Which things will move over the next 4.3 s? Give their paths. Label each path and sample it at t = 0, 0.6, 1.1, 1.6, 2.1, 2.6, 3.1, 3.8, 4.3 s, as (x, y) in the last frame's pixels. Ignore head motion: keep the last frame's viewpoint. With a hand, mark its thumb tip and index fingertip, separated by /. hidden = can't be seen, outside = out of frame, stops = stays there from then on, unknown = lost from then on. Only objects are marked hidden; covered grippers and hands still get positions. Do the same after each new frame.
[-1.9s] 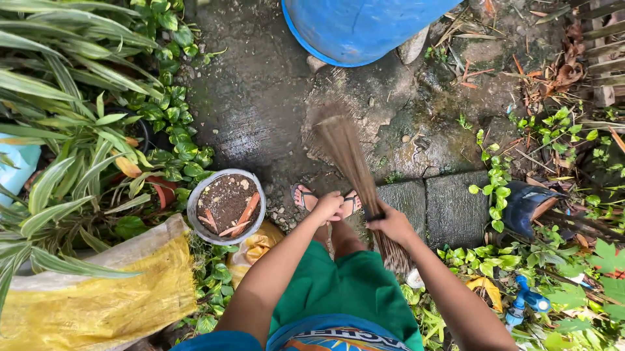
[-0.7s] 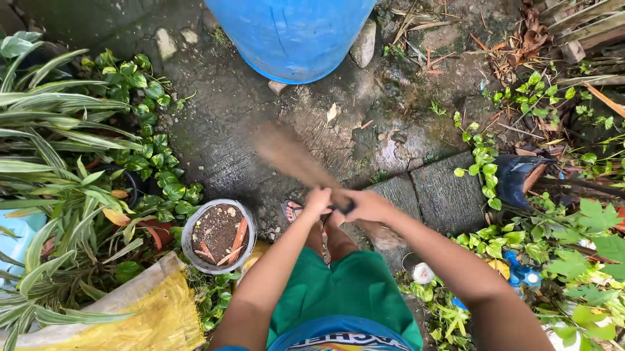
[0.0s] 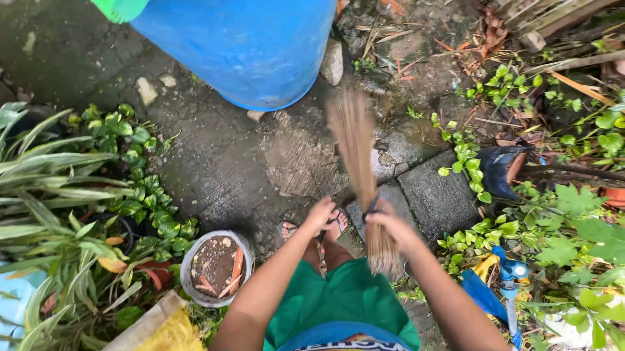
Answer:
brown stick broom: (364, 180) (415, 172) (379, 209) (410, 159) (419, 71) (377, 134) (398, 135) (374, 96) (377, 69)
left hand: (334, 204)/(332, 197) (348, 204)/(348, 198) (351, 212)/(349, 209) (347, 207)/(346, 203) (337, 160)/(337, 158) (354, 147)/(352, 153) (377, 148)/(372, 163) (363, 90)/(354, 97) (363, 84)/(356, 74)
right hand: (369, 218)/(377, 200) (430, 177)/(414, 180) (403, 216)/(392, 219) (417, 177)/(403, 178) (445, 68)/(425, 71) (398, 146)/(381, 148) (379, 141)/(379, 140) (365, 98)/(362, 96) (367, 82)/(367, 88)

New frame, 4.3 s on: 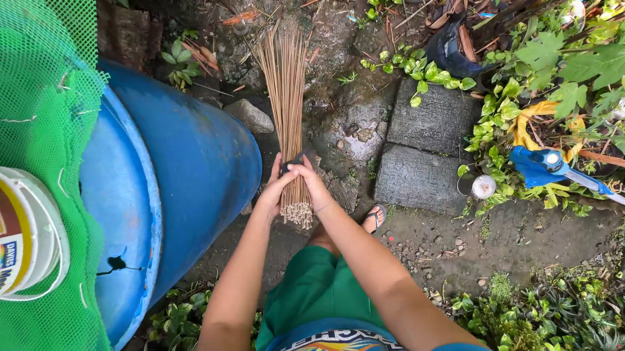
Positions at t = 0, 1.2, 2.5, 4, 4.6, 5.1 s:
brown stick broom: (290, 141) (324, 142) (321, 196) outside outside outside
left hand: (294, 172)/(280, 156) (310, 173)/(311, 161) (305, 210)/(315, 192) outside outside outside
right hand: (294, 165)/(298, 154) (335, 168)/(323, 174) (323, 191)/(315, 196) outside outside outside

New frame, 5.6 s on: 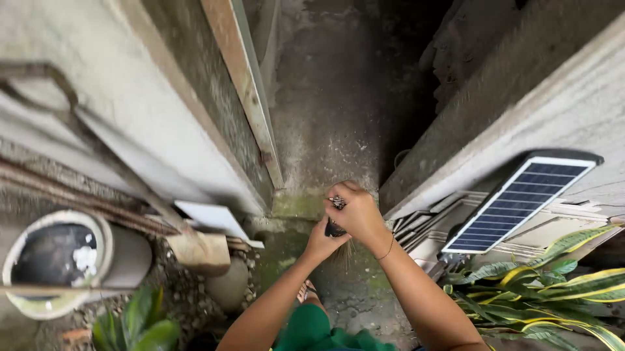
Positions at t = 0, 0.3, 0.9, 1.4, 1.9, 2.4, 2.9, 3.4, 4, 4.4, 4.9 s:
brown stick broom: (338, 220) (329, 166) (343, 79) (353, 29) outside outside outside outside outside outside outside
left hand: (352, 235)/(338, 211) (343, 169)/(333, 150) (354, 84)/(350, 66) (368, 31)/(360, 19) outside outside outside outside outside outside outside
right hand: (328, 204)/(334, 196) (312, 115)/(313, 94) outside outside outside outside outside outside outside outside outside

